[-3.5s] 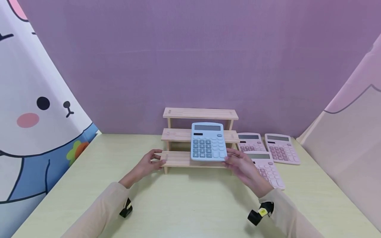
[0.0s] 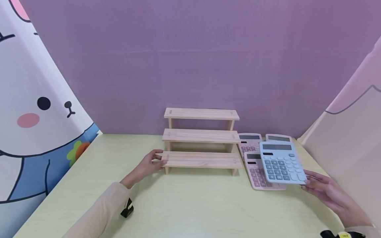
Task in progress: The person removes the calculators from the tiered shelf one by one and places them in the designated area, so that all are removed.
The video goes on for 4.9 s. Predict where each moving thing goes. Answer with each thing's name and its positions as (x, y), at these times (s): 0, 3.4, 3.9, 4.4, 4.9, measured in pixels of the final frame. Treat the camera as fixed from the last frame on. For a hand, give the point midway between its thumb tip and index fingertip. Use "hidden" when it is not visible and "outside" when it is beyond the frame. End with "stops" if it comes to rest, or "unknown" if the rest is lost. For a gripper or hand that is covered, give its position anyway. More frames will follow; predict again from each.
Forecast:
light blue calculator: (282, 163) (298, 173) stops
right hand: (304, 179) (314, 187) stops

